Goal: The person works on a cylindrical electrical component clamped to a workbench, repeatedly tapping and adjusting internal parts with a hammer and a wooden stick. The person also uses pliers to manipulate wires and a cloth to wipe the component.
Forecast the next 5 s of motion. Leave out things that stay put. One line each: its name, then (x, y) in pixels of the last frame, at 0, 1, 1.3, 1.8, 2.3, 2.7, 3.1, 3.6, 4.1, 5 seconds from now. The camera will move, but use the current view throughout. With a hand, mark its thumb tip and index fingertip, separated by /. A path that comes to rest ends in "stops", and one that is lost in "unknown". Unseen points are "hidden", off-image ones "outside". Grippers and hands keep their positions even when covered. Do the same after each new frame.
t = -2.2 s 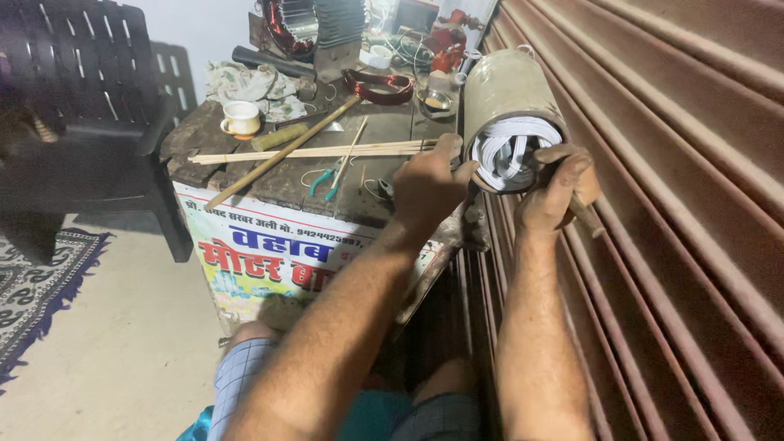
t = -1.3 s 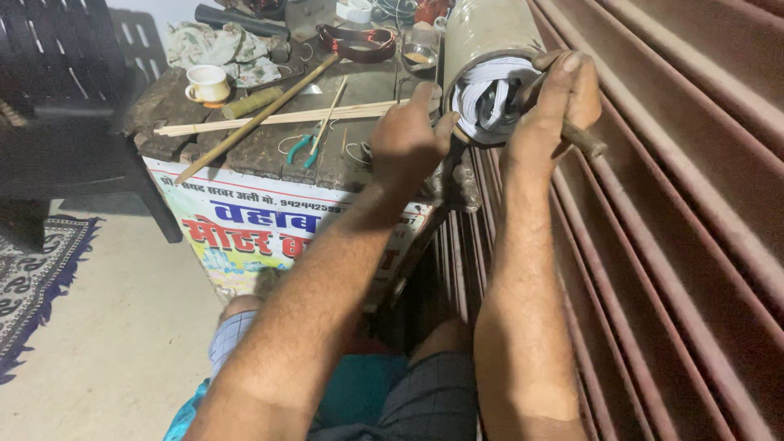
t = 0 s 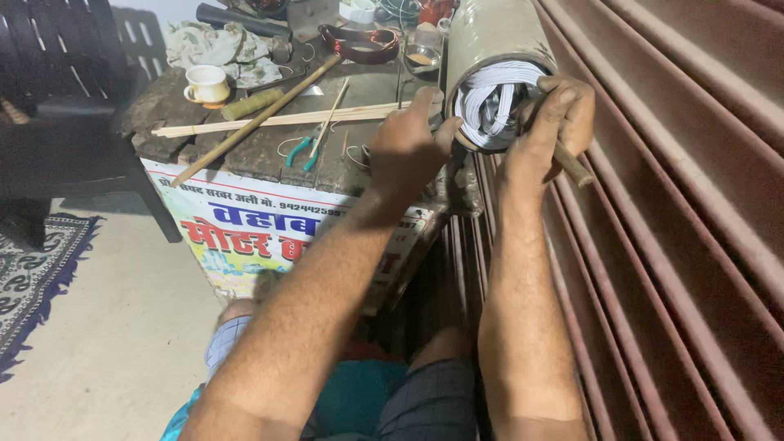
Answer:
flat brown stick tool: (557, 149) (601, 207) (581, 156) (568, 150) (563, 122) (567, 124) (565, 180) (547, 124) (536, 171) (361, 117)
left hand: (458, 122)/(435, 92) (465, 113)/(440, 83) (464, 117)/(440, 86) (462, 116)/(438, 86) (464, 115)/(437, 82) (465, 113)/(443, 87) (465, 112)/(442, 84) (461, 109)/(433, 75) (464, 113)/(437, 75) (348, 331)/(348, 320)
right hand: (570, 92)/(544, 91) (646, 206)/(630, 156) (628, 132)/(623, 103) (634, 153)/(591, 136) (608, 82)/(545, 103) (638, 87)/(563, 117) (718, 245)/(602, 235) (663, 145)/(581, 141) (665, 206)/(583, 209) (305, 203)/(319, 190)

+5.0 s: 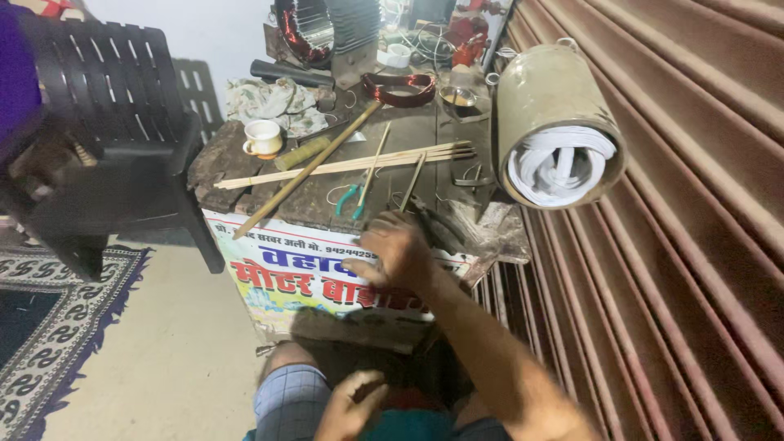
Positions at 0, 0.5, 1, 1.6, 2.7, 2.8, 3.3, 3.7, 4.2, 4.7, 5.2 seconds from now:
beige cylindrical motor stator with white windings: (555, 123) (555, 123) (555, 123) (545, 126) (527, 122) (532, 125) (544, 132) stops
left hand: (384, 387)/(384, 374) (375, 409)/(377, 396) (380, 392)/(379, 376) (554, 165)/(559, 123) (514, 153)/(534, 100) (518, 155)/(536, 101) (498, 180)/(518, 120) (529, 170)/(520, 106) (519, 169)/(519, 101) (521, 172)/(518, 104) (517, 167)/(513, 110)
right hand: (351, 264)/(364, 250) (368, 223)/(369, 185) (514, 246)/(529, 240) (556, 173)/(619, 143) (556, 157)/(548, 108) (560, 161)/(557, 106) (551, 222)/(567, 192) (553, 216)/(564, 195) (551, 218)/(558, 204) (530, 221)/(554, 217) (529, 217)/(553, 205)

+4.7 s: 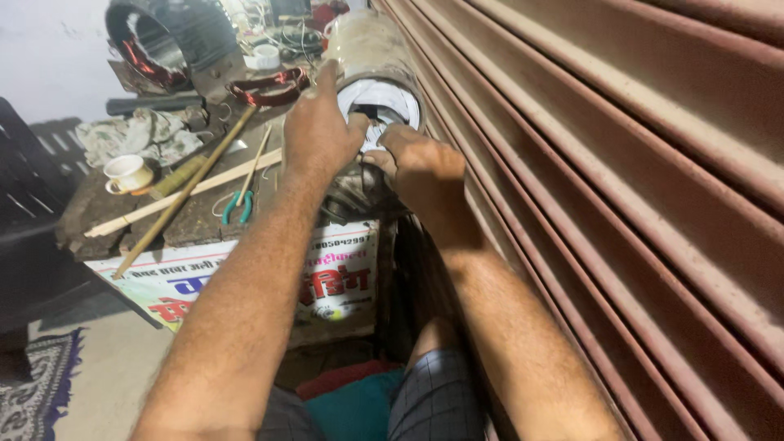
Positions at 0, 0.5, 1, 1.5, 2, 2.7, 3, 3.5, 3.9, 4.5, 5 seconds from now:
left hand: (358, 119)/(327, 58) (357, 116)/(330, 66) (341, 159)/(373, 121) (347, 144)/(368, 135) (359, 159)/(368, 148) (371, 147)/(372, 163) (363, 148)/(361, 152) (330, 246)/(326, 240) (260, 179)/(254, 190) (362, 118)/(313, 68) (355, 117)/(313, 75)
right hand: (364, 156)/(385, 146) (369, 155)/(385, 137) (366, 162)/(376, 132) (375, 163)/(381, 130) (379, 157)/(380, 131) (379, 159)/(376, 135) (379, 162)/(377, 133) (378, 160)/(372, 132) (378, 160)/(373, 130) (367, 156)/(378, 133) (361, 154)/(383, 138)

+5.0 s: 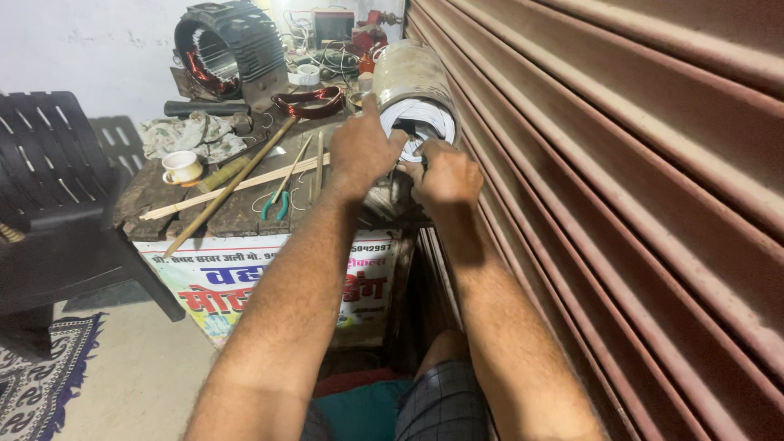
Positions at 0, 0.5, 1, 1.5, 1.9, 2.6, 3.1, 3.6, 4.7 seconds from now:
left hand: (400, 135)/(367, 96) (398, 136)/(367, 102) (401, 136)/(367, 120) (398, 133)/(366, 113) (396, 138)/(364, 114) (405, 155)/(372, 87) (394, 158)/(378, 86) (401, 148)/(373, 83) (363, 150)/(343, 91)
right hand: (403, 167)/(424, 154) (406, 165)/(422, 149) (407, 163)/(425, 157) (399, 165)/(419, 149) (406, 165)/(416, 153) (418, 164)/(465, 124) (414, 154)/(456, 115) (414, 166)/(457, 126) (404, 180)/(433, 139)

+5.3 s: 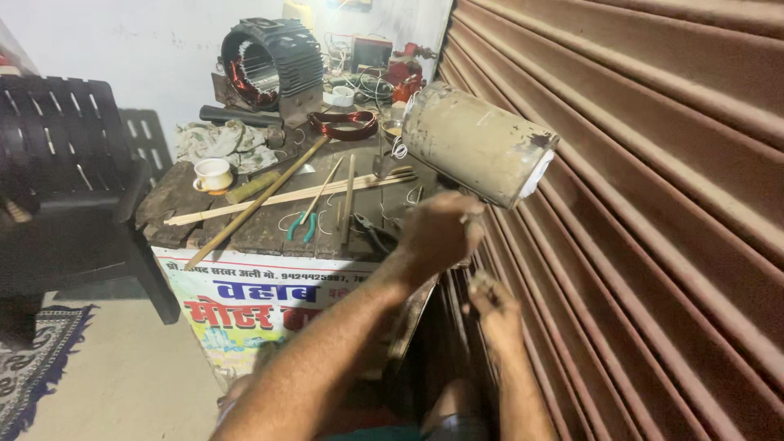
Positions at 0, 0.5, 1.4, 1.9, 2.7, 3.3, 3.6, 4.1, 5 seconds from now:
beige cylindrical motor stator with white windings: (478, 145) (484, 143) (464, 141) (461, 139) (461, 138) (460, 128) (460, 129) (463, 135) (463, 137)
left hand: (477, 215)/(473, 211) (403, 196)/(395, 162) (530, 283)/(506, 213) (455, 239)/(459, 232) (432, 183)/(423, 177) (470, 199)/(457, 193) (461, 194)/(447, 183) (431, 189)/(421, 161) (432, 179)/(433, 162)
right hand: (474, 290)/(475, 275) (431, 391)/(435, 383) (431, 403)/(437, 397) (426, 401)/(431, 391) (507, 182)/(516, 167) (504, 192)/(508, 165) (489, 189)/(487, 159) (476, 182)/(470, 154) (476, 186)/(479, 171)

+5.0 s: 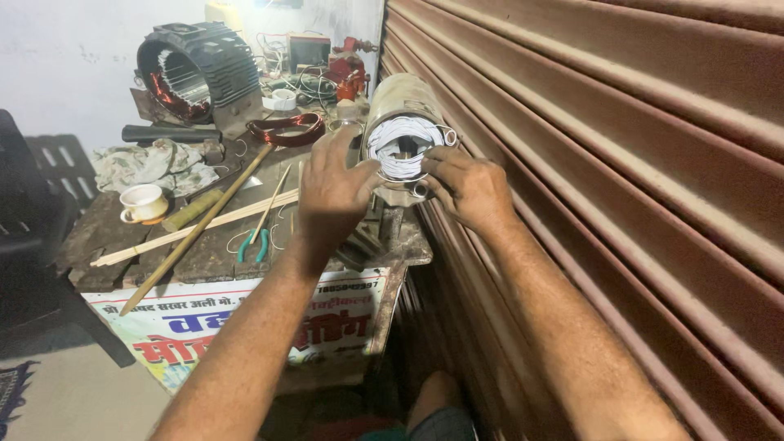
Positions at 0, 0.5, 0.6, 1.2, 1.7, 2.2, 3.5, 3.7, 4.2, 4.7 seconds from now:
left hand: (378, 182)/(376, 164) (362, 174)/(381, 164) (365, 170)/(377, 164) (391, 196)/(403, 160) (391, 177)/(408, 165) (391, 175)/(397, 172) (384, 177)/(400, 167) (393, 179)/(400, 172) (398, 186)/(400, 167) (409, 188)/(400, 166)
right hand: (424, 182)/(425, 167) (426, 182)/(429, 167) (426, 181)/(432, 169) (419, 190)/(415, 151) (426, 179)/(423, 169) stops

